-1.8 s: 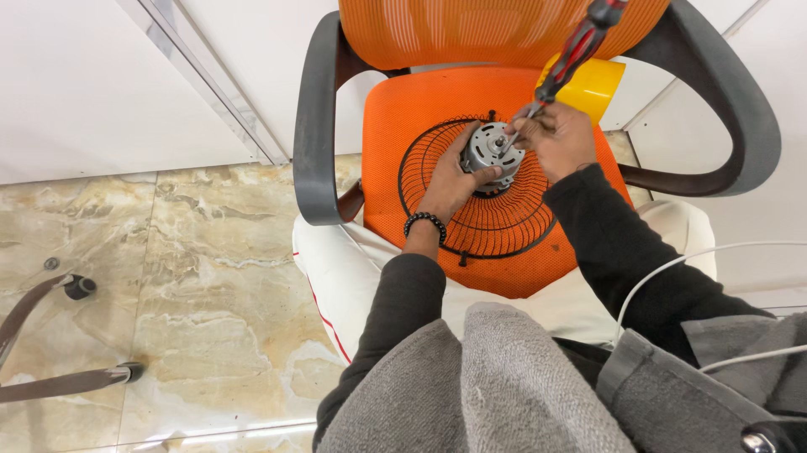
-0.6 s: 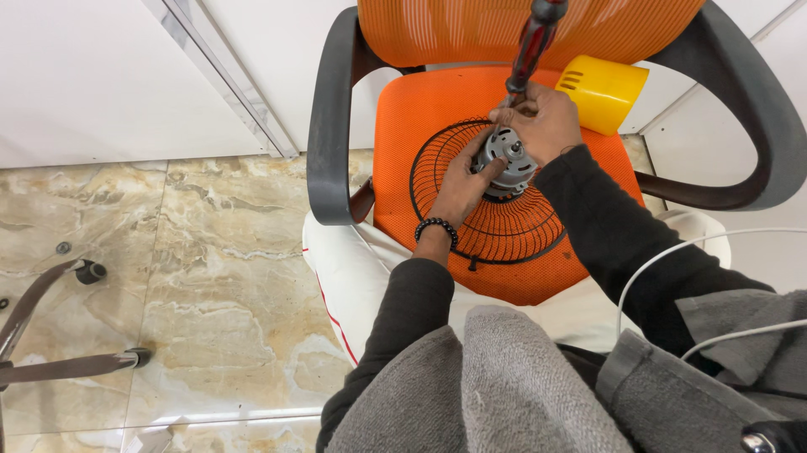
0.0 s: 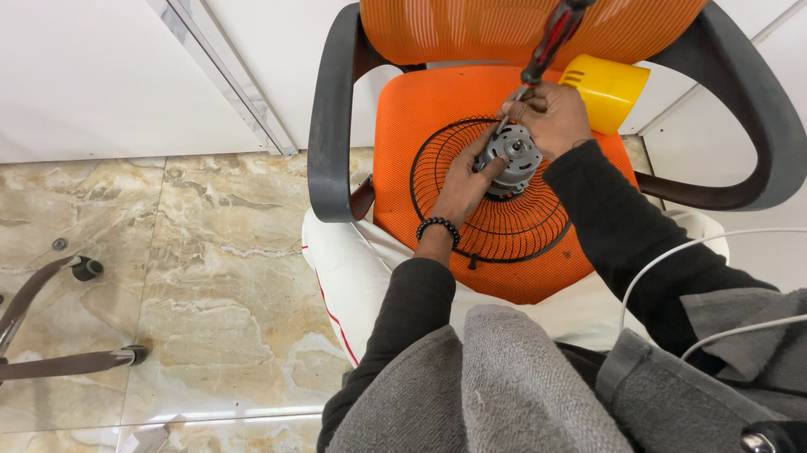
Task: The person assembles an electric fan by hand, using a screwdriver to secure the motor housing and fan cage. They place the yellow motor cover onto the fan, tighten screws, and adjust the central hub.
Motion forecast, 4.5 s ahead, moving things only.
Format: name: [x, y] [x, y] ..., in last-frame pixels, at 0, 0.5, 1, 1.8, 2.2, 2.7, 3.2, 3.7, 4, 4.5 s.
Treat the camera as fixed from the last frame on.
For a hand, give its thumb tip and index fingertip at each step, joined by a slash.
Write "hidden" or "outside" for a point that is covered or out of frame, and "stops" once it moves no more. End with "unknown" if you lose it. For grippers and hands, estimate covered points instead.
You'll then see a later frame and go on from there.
red and black screwdriver: [538, 63] [533, 66] [542, 68] [595, 99] [593, 156] [587, 159] stops
yellow plastic motor cover: [604, 92] [604, 92] [604, 92] [604, 92] [604, 92] [604, 90] [614, 66] [558, 112] [534, 125] [524, 149]
left hand: [507, 160]/[497, 127] [506, 159]/[497, 126] [507, 160]/[496, 126] [499, 159]/[491, 127] [531, 190]/[477, 129] [526, 192]/[478, 135] [524, 189]/[475, 135] [550, 176]/[485, 97] [533, 178]/[476, 116] [524, 203]/[467, 139]
right hand: [509, 109]/[511, 105] [508, 108]/[509, 101] [508, 105]/[504, 106] [583, 139]/[575, 139] [586, 193]/[590, 188] [603, 123]/[628, 111] [650, 96]/[637, 90] [557, 106]/[531, 113] [561, 119]/[538, 123] [564, 133]/[544, 134]

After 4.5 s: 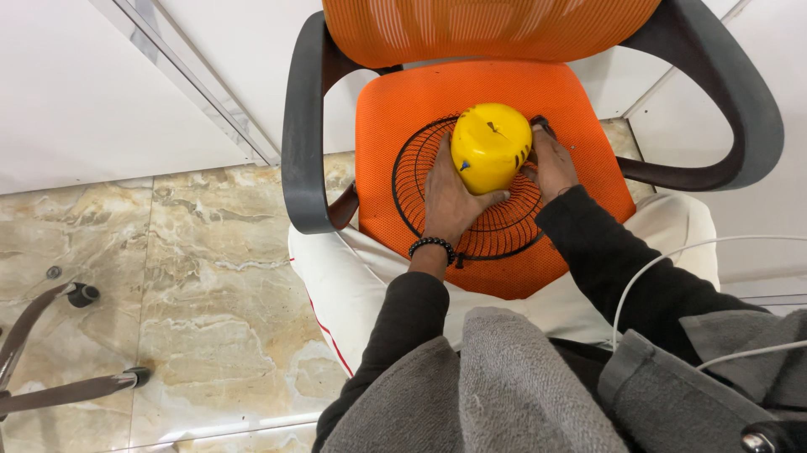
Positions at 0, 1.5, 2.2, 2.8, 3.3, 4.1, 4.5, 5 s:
red and black screwdriver: [554, 142] [554, 142] [554, 142] [573, 132] [528, 58] [518, 63] [524, 62] [525, 35]
left hand: [507, 198]/[446, 138] [518, 181]/[460, 118] [505, 195]/[456, 135] [501, 195]/[450, 138] [498, 197]/[449, 138] [494, 206]/[468, 140] [537, 150]/[487, 68] [529, 158]/[485, 99]
right hand: [542, 126]/[523, 128] [517, 135]/[511, 115] [552, 131]/[539, 128] [573, 150]/[567, 144] [521, 78]/[519, 73] [507, 96]/[511, 91] [517, 94]/[517, 89] [524, 52]/[525, 48]

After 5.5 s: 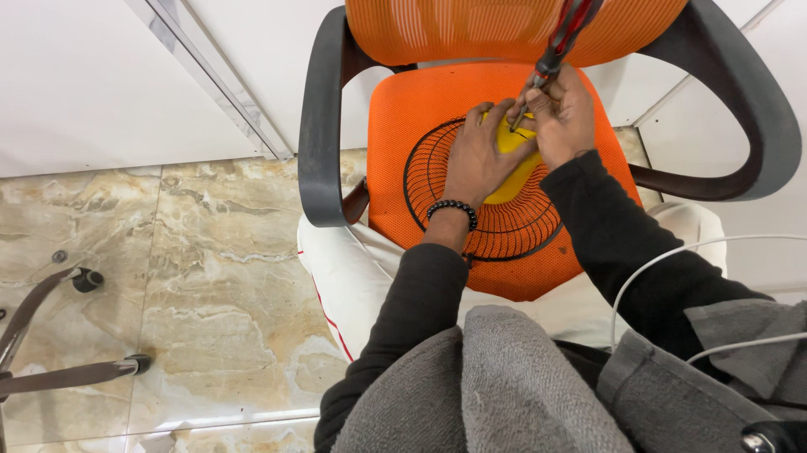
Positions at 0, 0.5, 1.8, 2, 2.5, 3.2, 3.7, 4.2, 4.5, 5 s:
red and black screwdriver: [555, 55] [526, 63] [531, 74] [528, 71] [526, 68] [491, 81] [500, 79] [532, 77] [533, 67] [529, 68]
left hand: [534, 146]/[509, 102] [515, 127]/[508, 112] [509, 123]/[506, 112] [509, 121]/[506, 111] [508, 124]/[503, 116] [503, 127]/[499, 113] [504, 126]/[501, 118] stops
right hand: [529, 86]/[533, 83] [504, 101]/[520, 98] [506, 110]/[502, 107] [505, 111]/[511, 111] [502, 113]/[498, 110] [493, 116]/[491, 106] [494, 114]/[499, 103] [497, 111]/[506, 110] [505, 111]/[509, 111] [503, 114]/[498, 112]

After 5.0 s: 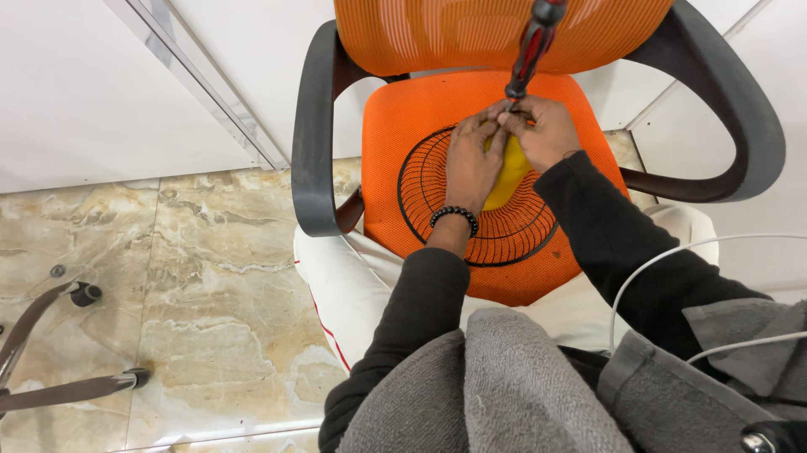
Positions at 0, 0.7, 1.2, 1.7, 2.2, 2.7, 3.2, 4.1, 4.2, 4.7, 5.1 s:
red and black screwdriver: [523, 73] [523, 77] [477, 92] [478, 77] [489, 83] [497, 84] [536, 75] [522, 72] [518, 84] [495, 83] [497, 74]

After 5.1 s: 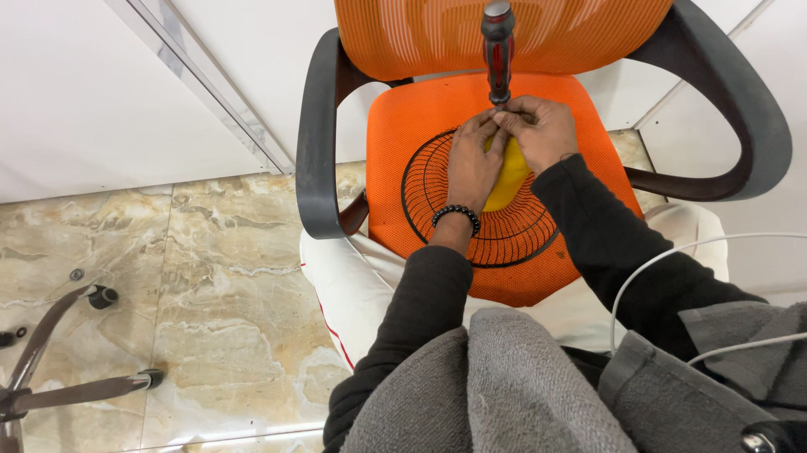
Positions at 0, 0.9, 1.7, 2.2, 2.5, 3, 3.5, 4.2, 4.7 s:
red and black screwdriver: [499, 77] [520, 75] [511, 72] [514, 72] [513, 73] [515, 79] [504, 92] [610, 34] [572, 149]
right hand: [498, 117]/[498, 112] [501, 119]/[497, 113] [495, 118]/[500, 120] [500, 120]/[500, 117] [501, 120]/[494, 117] [494, 117]/[502, 112] [493, 126]/[492, 121] [585, 63]/[578, 69] [589, 188]/[587, 169]

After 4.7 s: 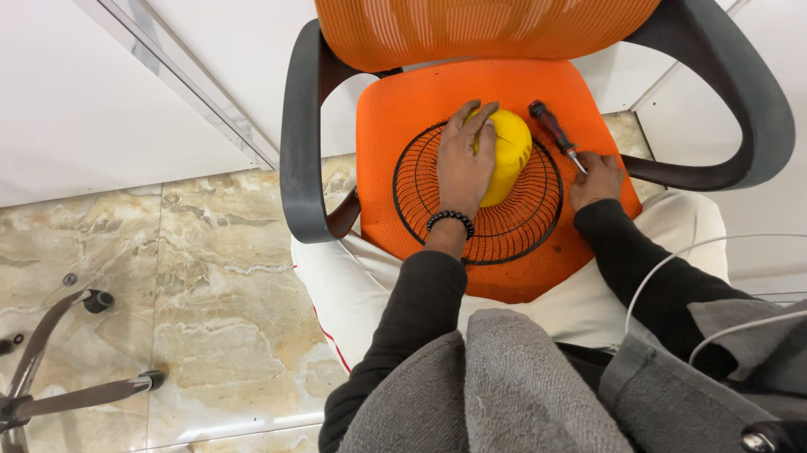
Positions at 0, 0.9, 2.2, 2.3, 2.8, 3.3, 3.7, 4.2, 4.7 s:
red and black screwdriver: [562, 141] [559, 173] [559, 173] [559, 173] [559, 173] [559, 173] [559, 173] hidden hidden
yellow plastic motor cover: [497, 156] [481, 156] [488, 153] [489, 151] [493, 146] [532, 95] [508, 131] [490, 166] [486, 169]
black wire fan cage with motor: [478, 193] [478, 193] [475, 191] [475, 191] [475, 191] [471, 114] [500, 122] [501, 125] [495, 137]
left hand: [487, 123]/[494, 106] [405, 185]/[381, 183] [391, 203]/[404, 224] [392, 201]/[405, 221] [389, 200]/[430, 204] [431, 62]/[468, 102] [599, 117]/[562, 142] [574, 173]/[571, 166] [598, 187]/[562, 191]
right hand: [583, 178]/[580, 158] [543, 171]/[553, 154] [472, 192]/[520, 132] [474, 192]/[523, 132] [484, 167]/[541, 107] [555, 107]/[578, 100] [508, 164]/[502, 145] [516, 186]/[488, 186] [543, 167]/[520, 170]

